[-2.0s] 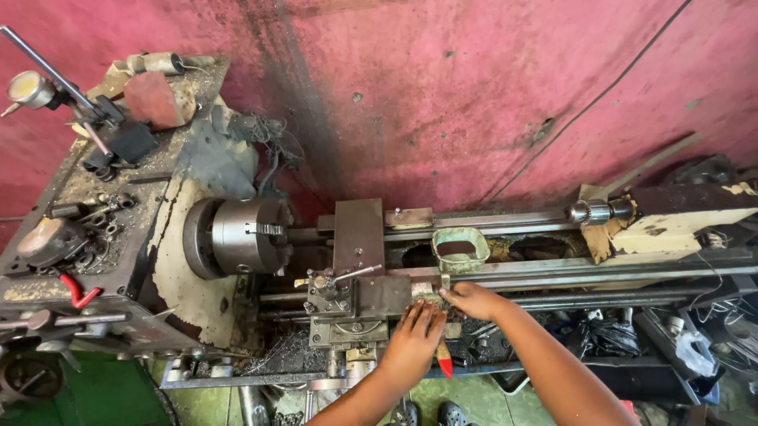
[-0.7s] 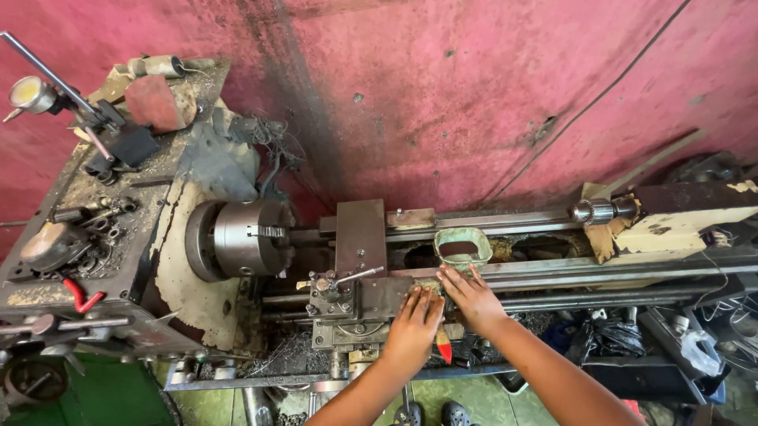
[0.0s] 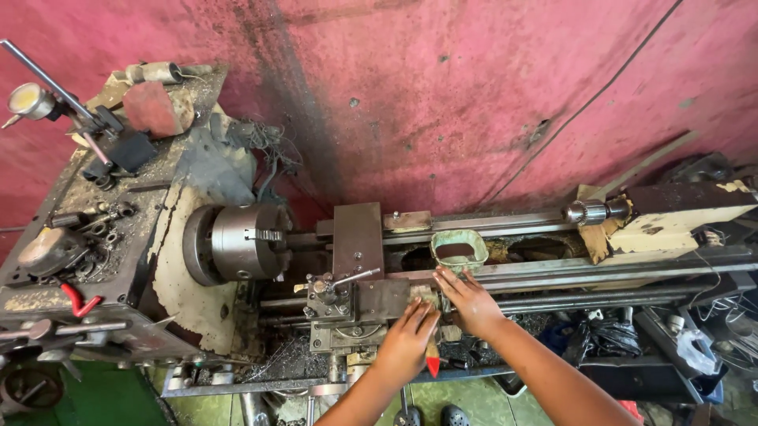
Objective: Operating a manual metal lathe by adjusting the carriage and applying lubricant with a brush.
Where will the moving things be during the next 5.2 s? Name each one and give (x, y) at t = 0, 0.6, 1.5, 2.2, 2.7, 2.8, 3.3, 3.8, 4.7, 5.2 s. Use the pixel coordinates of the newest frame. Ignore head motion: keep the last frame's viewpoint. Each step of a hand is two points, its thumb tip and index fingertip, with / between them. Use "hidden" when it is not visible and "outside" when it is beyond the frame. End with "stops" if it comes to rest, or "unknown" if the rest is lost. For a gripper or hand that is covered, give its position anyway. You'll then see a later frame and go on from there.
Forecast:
paintbrush with red-tipped handle: (430, 338) (422, 329) (426, 326) (429, 333) (433, 325) (437, 338) (437, 334) (435, 328) (433, 308) (430, 299)
left hand: (418, 342)/(440, 314) (410, 336)/(431, 308) (414, 334)/(434, 307) (424, 333)/(437, 310) (427, 324)/(438, 302) (435, 340)/(445, 318) (439, 335)/(442, 312) (419, 335)/(443, 304) (439, 305)/(438, 293) (436, 295)/(437, 286)
right hand: (448, 315)/(435, 275) (449, 315)/(435, 274) (459, 312)/(435, 271) (452, 310)/(434, 273) (445, 319)/(434, 273) (452, 314)/(433, 273) (454, 312)/(431, 275) (448, 317)/(433, 275) (450, 311)/(434, 274) (467, 315)/(443, 291)

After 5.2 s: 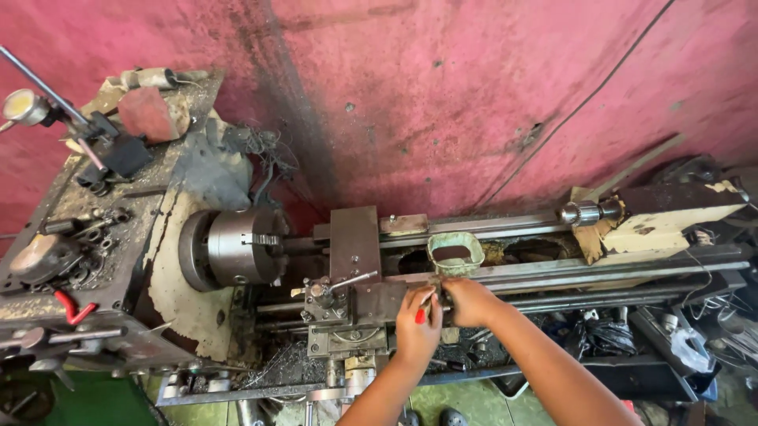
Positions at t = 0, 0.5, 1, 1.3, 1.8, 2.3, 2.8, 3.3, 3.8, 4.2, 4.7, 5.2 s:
paintbrush with red-tipped handle: (428, 302) (431, 308) (435, 311) (441, 332) (433, 339) (428, 329) (428, 335) (433, 353) (434, 351) (429, 342) (432, 349) (430, 351)
left hand: (434, 298)/(434, 290) (436, 307)/(435, 303) (431, 323)/(438, 288) (426, 343)/(446, 312) (416, 348)/(442, 318) (412, 335)/(438, 311) (414, 345)/(437, 315) (421, 364)/(443, 336) (420, 363)/(442, 332) (419, 350)/(438, 322) (416, 360)/(439, 329) (415, 364)/(440, 330)
right hand: (465, 318)/(440, 294) (456, 310)/(429, 280) (451, 317)/(438, 303) (451, 308)/(430, 284) (458, 308)/(431, 291) (456, 308)/(430, 281) (456, 307)/(434, 283) (455, 308)/(433, 286) (455, 309)/(436, 289) (452, 304)/(435, 284) (433, 305)/(442, 292) (440, 314)/(433, 280)

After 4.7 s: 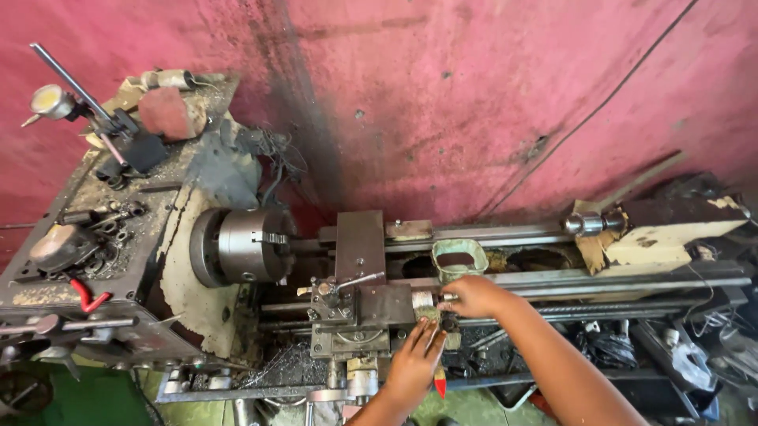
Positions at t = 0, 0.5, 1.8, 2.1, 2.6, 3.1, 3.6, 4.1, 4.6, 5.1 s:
left hand: (420, 364)/(444, 333) (419, 367)/(445, 333) (428, 353)/(444, 329) (425, 354)/(443, 326) (428, 351)/(446, 320) (430, 361)/(449, 329) (430, 362)/(450, 335) (432, 355)/(452, 331) (429, 352)/(446, 327) (424, 356)/(444, 329)
right hand: (437, 310)/(446, 298) (444, 319)/(438, 285) (454, 321)/(437, 281) (449, 309)/(438, 278) (441, 313)/(437, 273) (444, 322)/(436, 273) (451, 306)/(436, 273) (448, 307)/(434, 273) (440, 324)/(433, 277) (445, 318)/(433, 285)

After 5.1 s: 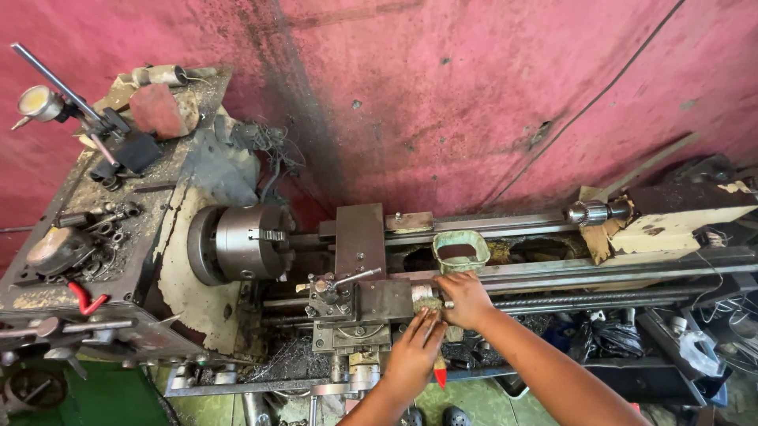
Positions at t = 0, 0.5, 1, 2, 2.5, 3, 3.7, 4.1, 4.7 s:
paintbrush with red-tipped handle: (436, 344) (440, 348) (438, 339) (441, 346) (433, 319) (438, 344) (436, 350) (425, 323) (428, 324)
left hand: (424, 351)/(444, 323) (429, 359)/(447, 327) (427, 347)/(446, 318) (428, 353)/(450, 325) (419, 331)/(437, 300) (428, 355)/(447, 323) (424, 354)/(447, 329) (415, 330)/(434, 303) (416, 329)/(435, 303)
right hand: (446, 311)/(433, 278) (445, 307)/(435, 277) (451, 309)/(435, 278) (441, 303)/(437, 284) (441, 304)/(432, 286) (448, 303)/(438, 281) (443, 300)/(437, 287) (443, 301)/(435, 283) (437, 280)/(454, 305)

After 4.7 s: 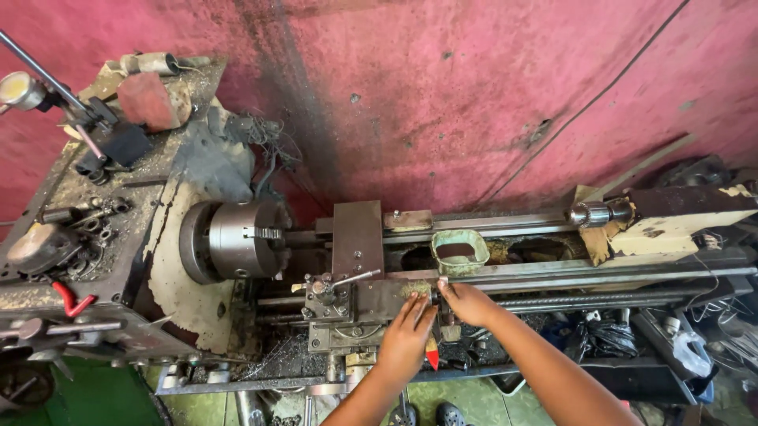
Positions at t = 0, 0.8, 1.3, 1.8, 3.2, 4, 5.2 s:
paintbrush with red-tipped handle: (428, 328) (428, 328) (426, 330) (434, 351) (438, 352) (437, 352) (432, 328)
left hand: (414, 333)/(435, 306) (415, 337)/(438, 309) (416, 337)/(434, 308) (421, 356)/(442, 330) (425, 361)/(445, 331) (422, 357)/(445, 329) (421, 336)/(440, 306)
right hand: (437, 282)/(453, 308) (446, 323)/(453, 315) (447, 307)/(444, 268) (454, 312)/(442, 270) (450, 312)/(435, 274) (454, 312)/(436, 274) (453, 315)/(439, 282)

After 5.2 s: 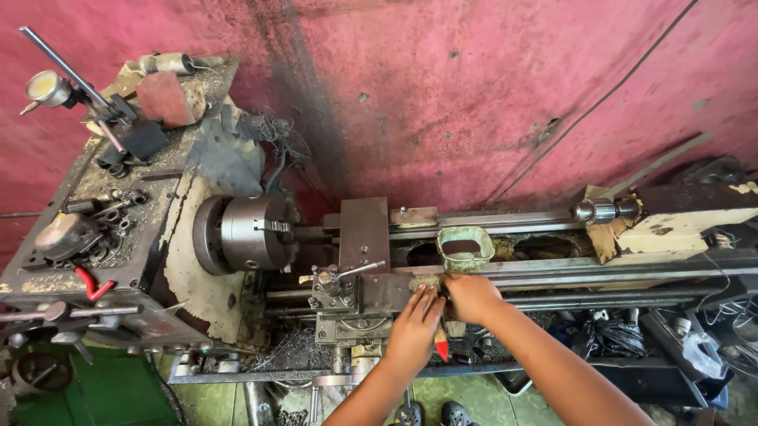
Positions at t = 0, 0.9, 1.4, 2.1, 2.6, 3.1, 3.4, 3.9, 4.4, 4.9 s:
paintbrush with red-tipped handle: (435, 321) (438, 331) (440, 330) (440, 320) (442, 344) (441, 329) (436, 331) (442, 334) (439, 335) (433, 317)
left hand: (424, 329)/(443, 299) (429, 336)/(447, 311) (433, 332)/(448, 312) (429, 327)/(449, 302) (432, 349)/(450, 326) (430, 333)/(451, 309) (430, 336)/(445, 311) (426, 345)/(450, 318) (421, 344)/(449, 315) (425, 323)/(442, 297)
right hand: (456, 309)/(442, 277) (456, 308)/(446, 274) (461, 295)/(445, 288) (455, 296)/(449, 289) (444, 300)/(444, 279) (457, 295)/(444, 284) (455, 297)/(443, 282) (449, 297)/(442, 278) stops

